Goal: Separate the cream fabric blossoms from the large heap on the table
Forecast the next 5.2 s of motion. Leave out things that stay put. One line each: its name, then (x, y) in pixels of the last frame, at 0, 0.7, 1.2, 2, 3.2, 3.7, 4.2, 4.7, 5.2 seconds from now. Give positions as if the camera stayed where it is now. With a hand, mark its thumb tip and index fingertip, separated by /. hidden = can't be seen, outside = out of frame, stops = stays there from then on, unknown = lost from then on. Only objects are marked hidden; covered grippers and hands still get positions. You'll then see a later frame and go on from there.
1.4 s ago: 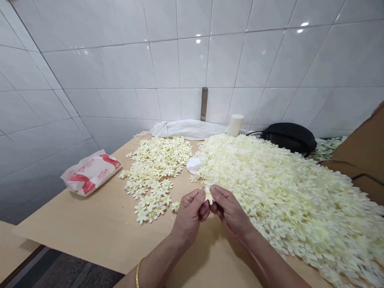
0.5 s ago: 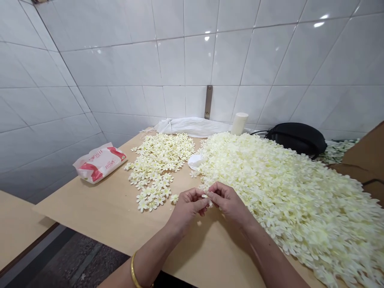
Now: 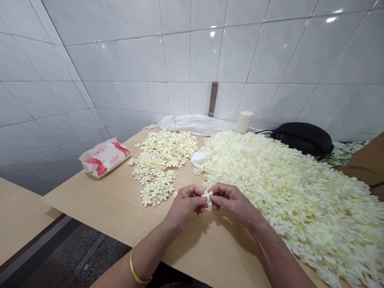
cream fabric blossom: (208, 197) (205, 184) (206, 187) (175, 192) hidden hidden hidden hidden hidden
cream fabric blossom: hidden hidden hidden hidden hidden hidden (203, 187) (212, 199) (214, 196)
left hand: (209, 199)/(203, 198) (209, 185)/(204, 185) (207, 190)/(202, 186) (186, 190)/(186, 190) (170, 191)/(170, 196) (185, 172)/(183, 175) (205, 189)/(200, 188) (211, 198)/(209, 200) (217, 200)/(215, 190)
right hand: (210, 198)/(209, 198) (214, 196)/(204, 185) (208, 192)/(207, 192) (208, 193)/(217, 205) (201, 200)/(198, 201) (204, 194)/(200, 190) (205, 189)/(204, 185) (213, 199)/(215, 198) (215, 196)/(213, 196)

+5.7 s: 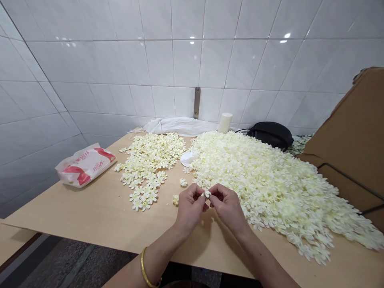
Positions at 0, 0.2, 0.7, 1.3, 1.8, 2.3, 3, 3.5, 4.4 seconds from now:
cream fabric blossom: (207, 194) (210, 187) (208, 197) (188, 197) (190, 192) (190, 192) hidden hidden hidden
cream fabric blossom: hidden hidden hidden hidden hidden (198, 197) (202, 195) (208, 208) (212, 199)
left hand: (207, 196)/(204, 196) (211, 194)/(209, 190) (210, 204)/(202, 194) (178, 181)/(186, 178) (158, 176)/(161, 174) (156, 179)/(160, 183) (203, 192)/(201, 195) (210, 211)/(207, 206) (212, 202)/(209, 210)
right hand: (210, 196)/(208, 199) (216, 193)/(208, 192) (211, 202)/(206, 193) (193, 201)/(190, 201) (201, 184)/(197, 187) (203, 194)/(198, 196) (201, 197)/(201, 200) (209, 211)/(210, 211) (221, 212)/(212, 197)

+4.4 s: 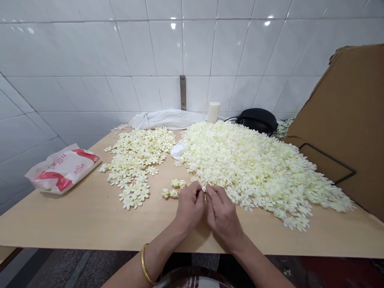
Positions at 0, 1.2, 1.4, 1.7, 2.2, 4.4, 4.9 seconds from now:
cream fabric blossom: (204, 188) (172, 193) (176, 193) (180, 190) hidden (178, 191) (178, 191)
left hand: (204, 192)/(202, 199) (177, 195)/(178, 190) (172, 196)/(173, 187) (171, 185)/(174, 181) (183, 185)/(186, 179) (176, 138)/(174, 134) (174, 178)/(175, 180)
right hand: (212, 199)/(204, 186) (201, 196)/(203, 205) (190, 197)/(192, 202) (184, 194)/(188, 195) (197, 191)/(202, 189) (195, 194)/(192, 199) (197, 185)/(194, 188)

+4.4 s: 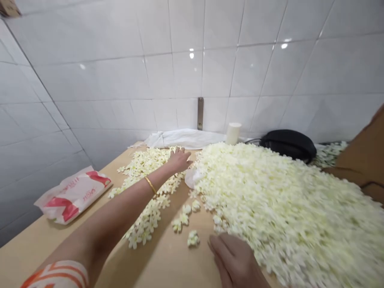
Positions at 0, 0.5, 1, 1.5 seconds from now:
left hand: (192, 162)/(189, 157) (189, 221)/(190, 222) (209, 210)/(207, 209) (199, 193)/(197, 197)
right hand: (217, 251)/(212, 257) (220, 237)/(216, 240) (218, 236)/(214, 239) (215, 235)/(213, 237)

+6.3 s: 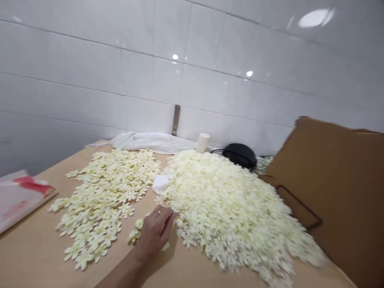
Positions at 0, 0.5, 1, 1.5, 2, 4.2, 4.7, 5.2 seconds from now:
left hand: (173, 215)/(174, 220) (173, 218)/(173, 221) (169, 205)/(169, 211) (161, 198)/(161, 205) (166, 198)/(164, 205) unknown

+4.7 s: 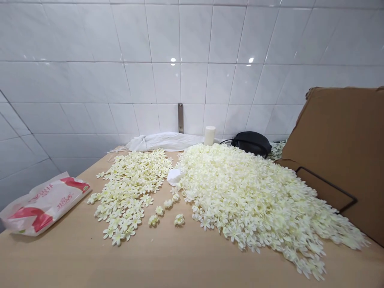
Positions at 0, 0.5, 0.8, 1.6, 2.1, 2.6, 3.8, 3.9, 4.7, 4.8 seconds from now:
cream fabric blossom: (179, 220) (179, 220) (179, 220) (190, 201) (184, 195) (185, 192) (185, 198) (185, 198) (184, 194) (184, 193)

